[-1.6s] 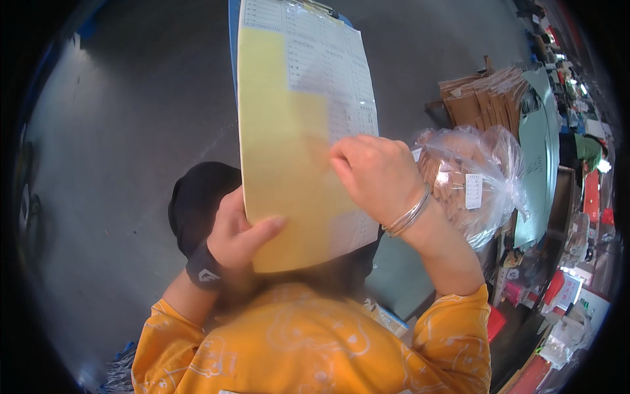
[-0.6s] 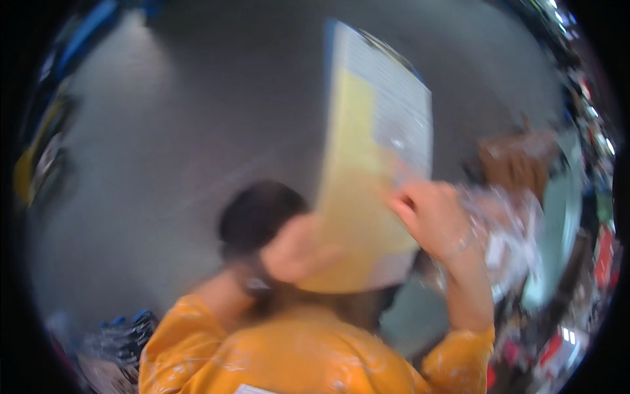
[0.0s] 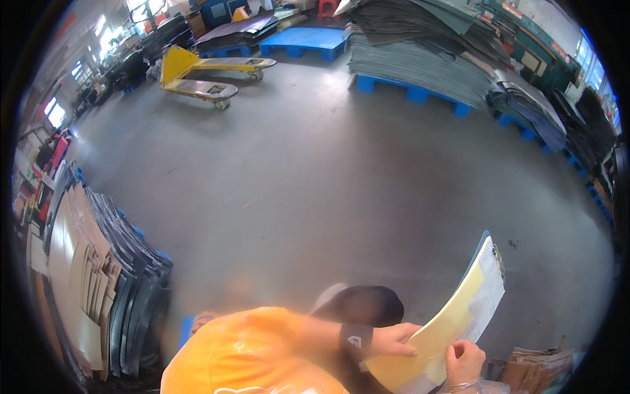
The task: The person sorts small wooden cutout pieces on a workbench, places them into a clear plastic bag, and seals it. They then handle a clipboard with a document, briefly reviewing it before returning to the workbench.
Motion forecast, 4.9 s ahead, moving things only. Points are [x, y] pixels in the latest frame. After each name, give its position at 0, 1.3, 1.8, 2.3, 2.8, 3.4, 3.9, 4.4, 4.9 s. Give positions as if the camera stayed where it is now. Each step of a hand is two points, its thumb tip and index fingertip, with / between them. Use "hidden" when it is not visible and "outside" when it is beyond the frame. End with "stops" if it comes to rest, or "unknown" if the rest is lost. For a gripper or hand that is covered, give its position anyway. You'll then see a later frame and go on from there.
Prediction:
blue clipboard with yellow label sheet: [453, 320] [455, 318] [447, 316] [416, 268] [387, 286] [383, 296] [381, 305] stops
white sticker label: [471, 327] [468, 334] [480, 329] [484, 342] [467, 366] [447, 389] stops
white sticker label: hidden hidden [467, 342] [451, 249] [412, 268] [408, 270] [403, 277] [402, 280] [401, 281]
left hand: [420, 356]/[436, 342] [407, 348]/[417, 341] [402, 340]/[413, 329] [375, 292]/[380, 282] [360, 276]/[358, 265] [362, 282]/[359, 272] [362, 284]/[358, 274] stops
right hand: [452, 348]/[455, 348] [474, 340]/[469, 341] [482, 337]/[477, 332] [486, 346]/[484, 348] [456, 381]/[458, 380] [452, 384]/[455, 388] outside/[447, 392] [456, 385]/[456, 383] [454, 389]/[455, 391]

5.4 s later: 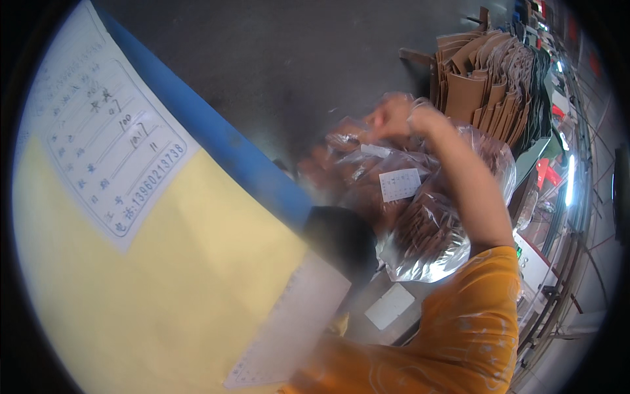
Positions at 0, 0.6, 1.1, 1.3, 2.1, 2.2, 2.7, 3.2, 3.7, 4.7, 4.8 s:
blue clipboard with yellow label sheet: [153, 241] [158, 245] [162, 249] [163, 249] [157, 243] [155, 240] [159, 241] [155, 288] [247, 390] [259, 392] [256, 388]
white sticker label: [374, 151] [372, 140] [387, 131] [406, 99] [365, 159] stops
white sticker label: [118, 153] [127, 159] [130, 158] [129, 159] [119, 155] [122, 154] [130, 153] [265, 193] [335, 268] [342, 190] [342, 192]
left hand: [134, 364]/[109, 336] [136, 366]/[109, 338] [137, 365]/[108, 337] [137, 366]/[107, 336] [140, 367]/[106, 338] [140, 367]/[105, 337] [141, 371]/[104, 337] [197, 385]/[169, 344] outside/[235, 376] [273, 380]/[275, 359] [269, 378]/[268, 355]
right hand: [379, 135]/[391, 128] [376, 140]/[380, 136] [391, 126]/[395, 122] [418, 88]/[422, 90] [348, 148]/[352, 143] [352, 154]/[358, 145] [338, 167]/[331, 159] [375, 249]/[377, 225] [328, 293]/[328, 272] [351, 221]/[359, 216] [351, 220]/[359, 219]

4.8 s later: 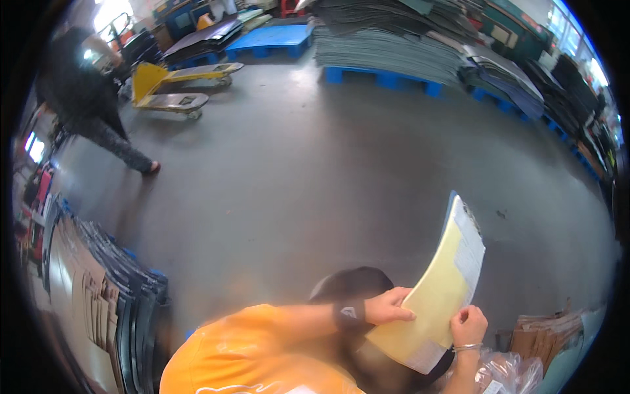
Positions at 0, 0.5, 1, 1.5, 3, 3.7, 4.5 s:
blue clipboard with yellow label sheet: [441, 288] [442, 287] [443, 286] [430, 280] [384, 269] [403, 362] hidden
white sticker label: [466, 297] [467, 298] [461, 307] [489, 302] [442, 363] hidden hidden
left hand: [415, 319]/[432, 305] [413, 317]/[429, 301] [407, 313]/[417, 304] [386, 297]/[394, 284] [362, 277]/[363, 264] [385, 348]/[378, 351] unknown
right hand: [460, 316]/[463, 316] [455, 315]/[460, 315] [457, 317]/[466, 309] [490, 310]/[488, 306] [438, 349]/[437, 352] unknown

